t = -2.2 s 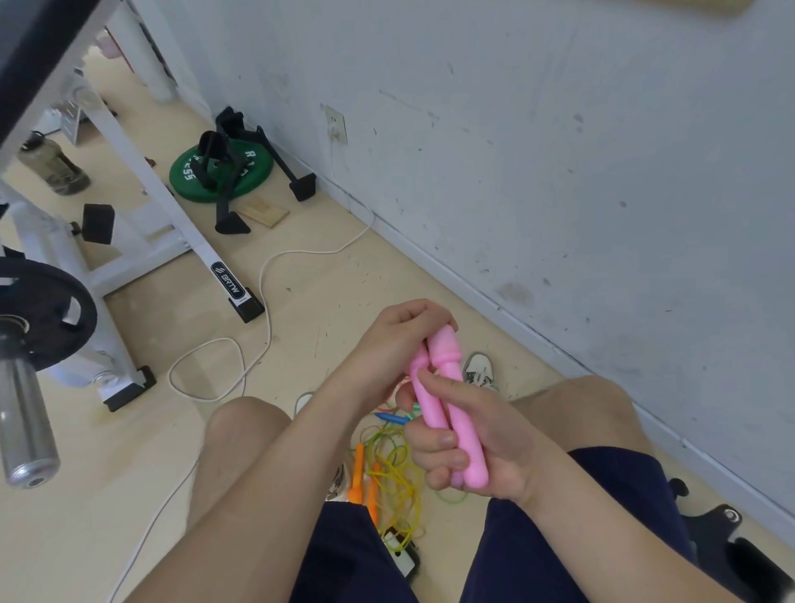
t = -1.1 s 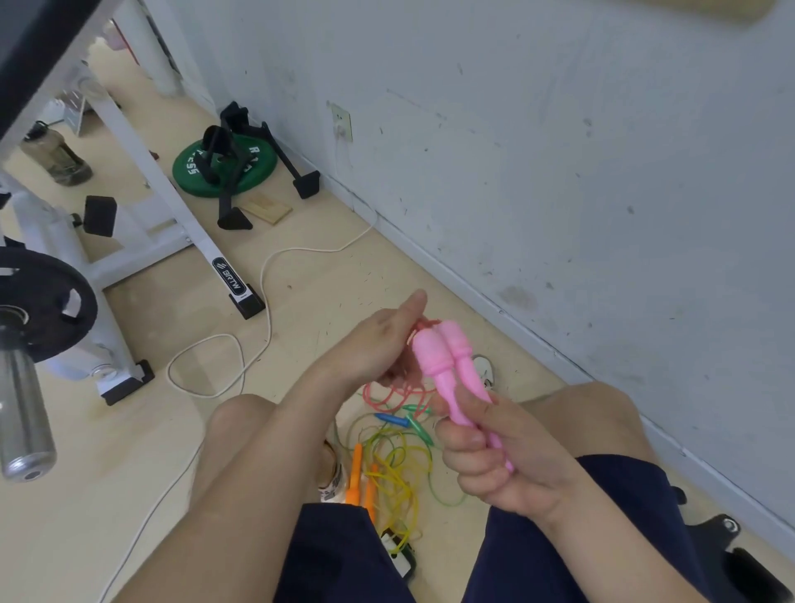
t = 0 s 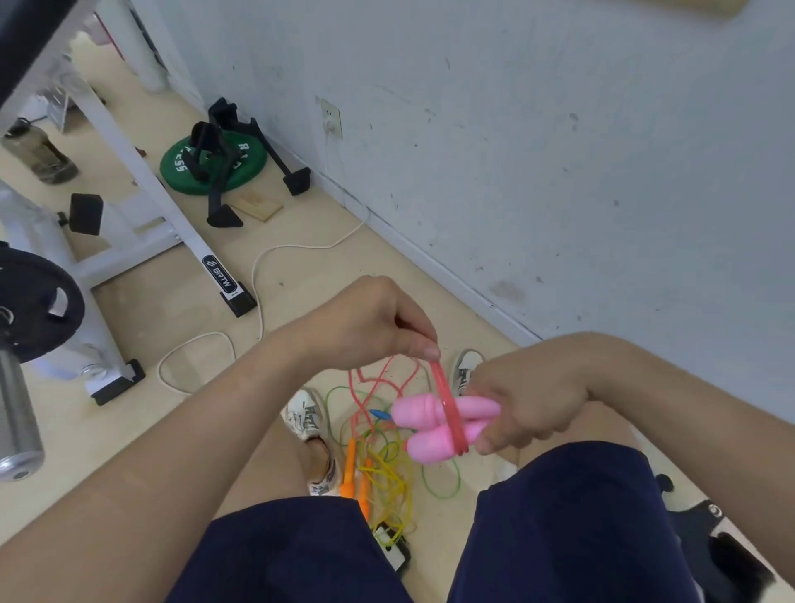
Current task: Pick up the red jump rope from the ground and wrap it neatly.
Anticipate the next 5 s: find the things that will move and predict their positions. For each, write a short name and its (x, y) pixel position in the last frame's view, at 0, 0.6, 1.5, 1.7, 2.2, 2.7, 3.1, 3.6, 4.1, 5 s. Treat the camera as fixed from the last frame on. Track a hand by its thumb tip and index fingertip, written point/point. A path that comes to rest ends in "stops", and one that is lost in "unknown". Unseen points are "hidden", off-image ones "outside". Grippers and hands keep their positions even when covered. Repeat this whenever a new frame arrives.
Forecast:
red jump rope with pink handles: (452, 424) (449, 311) (443, 302) (432, 326) (417, 373) (416, 324) (411, 303) (402, 299) (398, 292) (405, 297)
left hand: (437, 353)/(437, 348) (434, 334)/(442, 354) (425, 335)/(413, 341) (440, 326)/(431, 322) (450, 309)/(426, 340) (417, 314)/(445, 325) (410, 338)/(406, 338) (405, 312)/(402, 355) (395, 295)/(399, 361) (399, 340)/(386, 350)
right hand: (475, 449)/(507, 444) (444, 347)/(448, 360) (454, 326)/(461, 330) (457, 346)/(456, 343) (419, 392)/(456, 401) (410, 370)/(432, 374) (407, 342)/(421, 339) (404, 323)/(407, 334) (389, 315)/(368, 254) (425, 331)/(423, 326)

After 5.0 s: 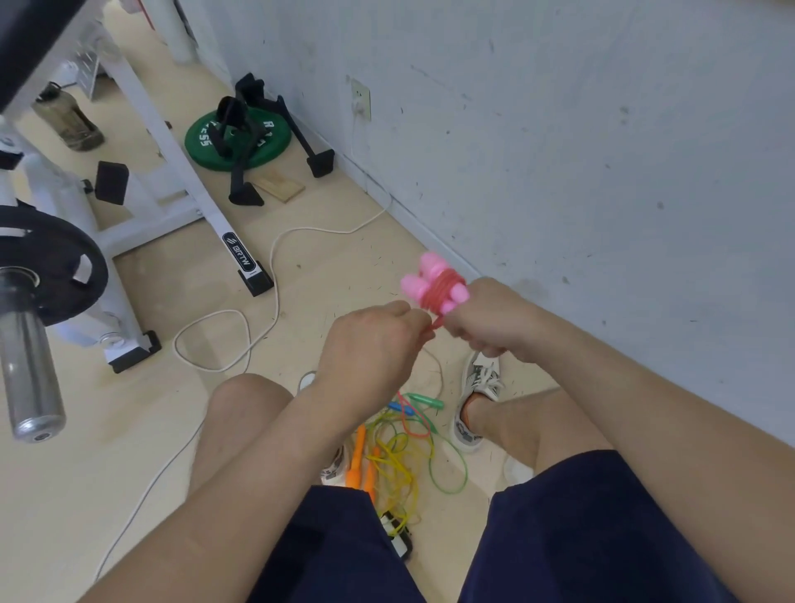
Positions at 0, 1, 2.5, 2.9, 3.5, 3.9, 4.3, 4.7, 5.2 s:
red jump rope with pink handles: (439, 290) (438, 360) (418, 304) (423, 306) (445, 331) (439, 361) (464, 347) (460, 337) (468, 348)
left hand: (431, 334)/(415, 343) (432, 335)/(438, 329) (425, 309)/(426, 354) (431, 340)/(410, 345) (438, 358)/(423, 355) (442, 330)/(436, 330) (447, 326)/(439, 325) (439, 298)/(435, 305) (437, 332)/(439, 331)
right hand: (456, 326)/(455, 321) (475, 339)/(464, 346) (442, 304)/(438, 322) (434, 313)/(450, 317) (451, 328)/(462, 324) (447, 345)/(447, 339) (471, 311)/(474, 306) (430, 303)/(425, 320) (461, 368)/(428, 321)

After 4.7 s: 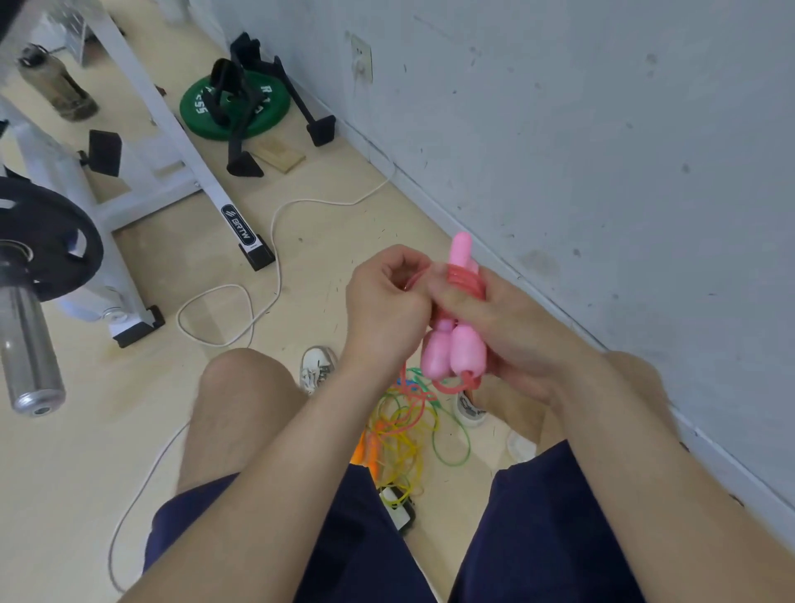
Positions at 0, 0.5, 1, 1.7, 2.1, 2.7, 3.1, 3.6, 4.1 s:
red jump rope with pink handles: (461, 311) (468, 322) (459, 355) (457, 316) (464, 301) (454, 286) (464, 361) (443, 314) (470, 285)
left hand: (439, 268)/(435, 276) (434, 305)/(437, 303) (379, 362)/(397, 372) (442, 281)/(454, 274) (435, 282)/(427, 286) (409, 277)/(416, 283) (421, 386)/(416, 381) (423, 271)/(390, 282) (447, 277)/(456, 267)
right hand: (428, 274)/(424, 292) (460, 343)/(425, 293) (462, 400)/(402, 345) (445, 344)/(428, 288) (446, 326)/(465, 284) (429, 314)/(452, 266) (465, 361)/(424, 338) (427, 339)/(455, 311) (445, 278)/(446, 252)

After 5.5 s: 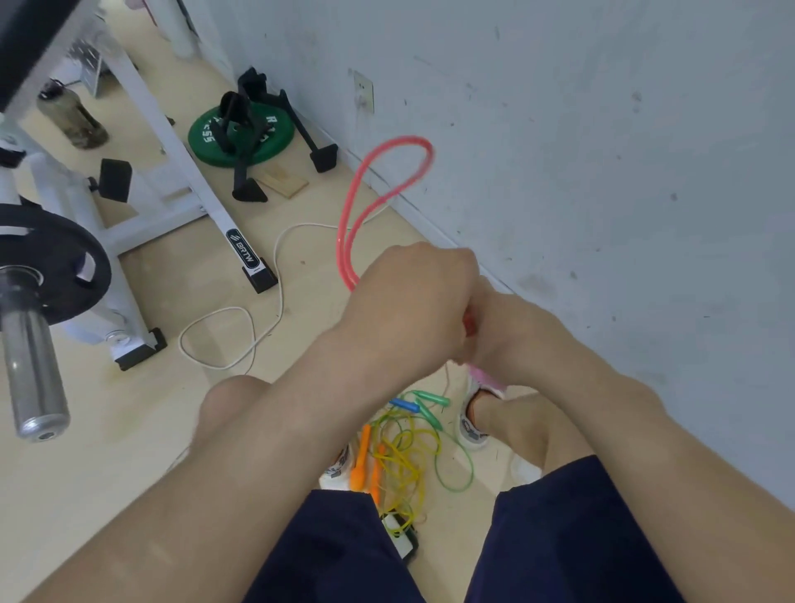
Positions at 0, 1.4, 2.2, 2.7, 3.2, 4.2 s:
red jump rope with pink handles: (470, 326) (457, 302) (481, 304) (487, 403) (465, 371) (475, 337)
left hand: (463, 293)/(467, 262) (409, 304)/(439, 304) (427, 305)/(461, 309) unknown
right hand: (441, 341)/(465, 316) (447, 291)/(435, 284) (486, 319)/(448, 301) (487, 441)/(392, 319) (473, 381)/(418, 318) (455, 349)/(470, 337)

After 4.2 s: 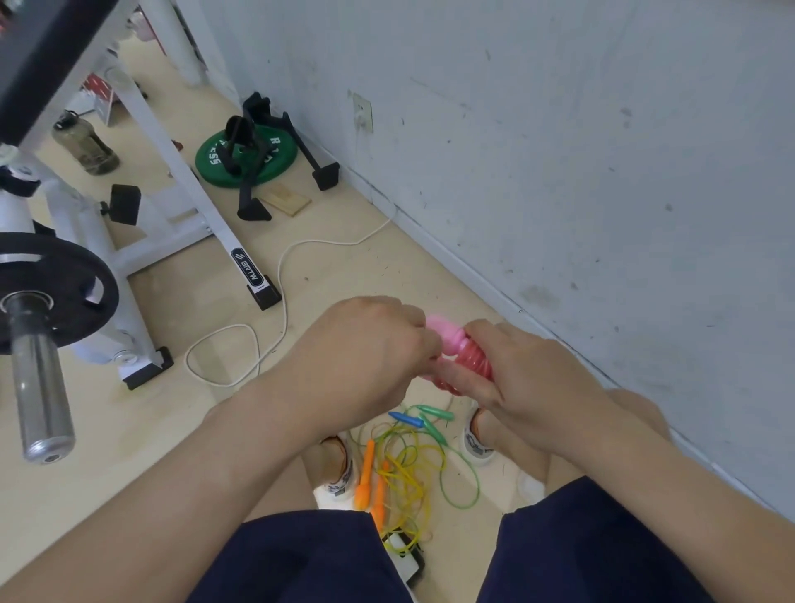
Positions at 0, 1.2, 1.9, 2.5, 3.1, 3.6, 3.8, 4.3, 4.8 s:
red jump rope with pink handles: (466, 356) (494, 335) (494, 350) (495, 354) (475, 356) (473, 358) (472, 359) (472, 388) (446, 355)
left hand: (426, 370)/(418, 370) (432, 313)/(438, 313) (439, 333)/(456, 325) (482, 311)/(473, 305) (452, 304)/(431, 323) (441, 325)/(438, 338) (450, 323)/(439, 341) (454, 358)/(437, 371) (435, 335)/(438, 350)
right hand: (443, 369)/(463, 355) (480, 346)/(488, 339) (486, 352)/(474, 343) (520, 315)/(452, 362) (468, 305)/(447, 335) (449, 307)/(461, 298) (453, 306)/(457, 318) (442, 325)/(436, 360) (432, 404)/(467, 332)

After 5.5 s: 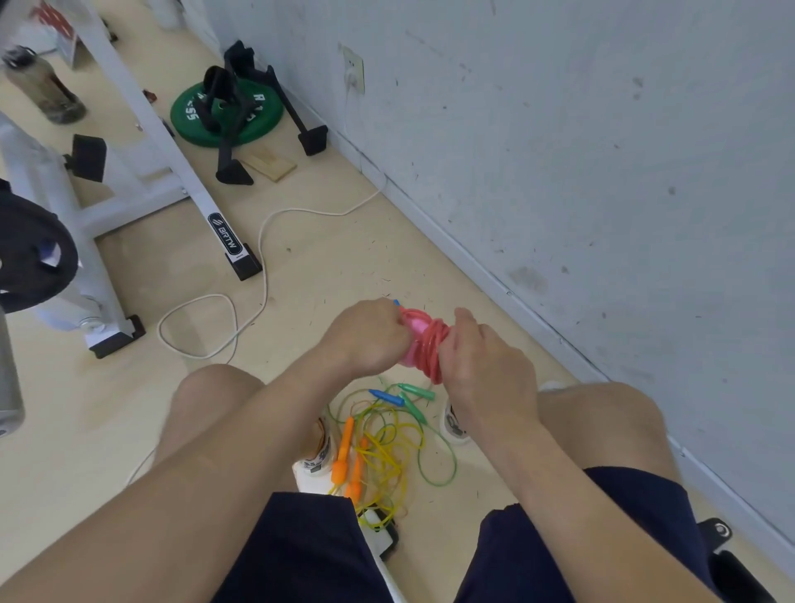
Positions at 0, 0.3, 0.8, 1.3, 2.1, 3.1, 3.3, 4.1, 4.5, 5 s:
red jump rope with pink handles: (427, 344) (412, 327) (428, 314) (421, 310) (448, 309) outside outside hidden hidden hidden
left hand: (396, 334)/(387, 347) (401, 326)/(405, 352) (407, 292)/(418, 316) (419, 297)/(399, 307) (431, 285)/(412, 327) (616, 62)/(599, 79) outside unknown
right hand: (459, 386)/(468, 342) (450, 355)/(445, 332) (416, 314)/(427, 301) (411, 292)/(415, 303) (464, 259)/(466, 290) outside outside unknown

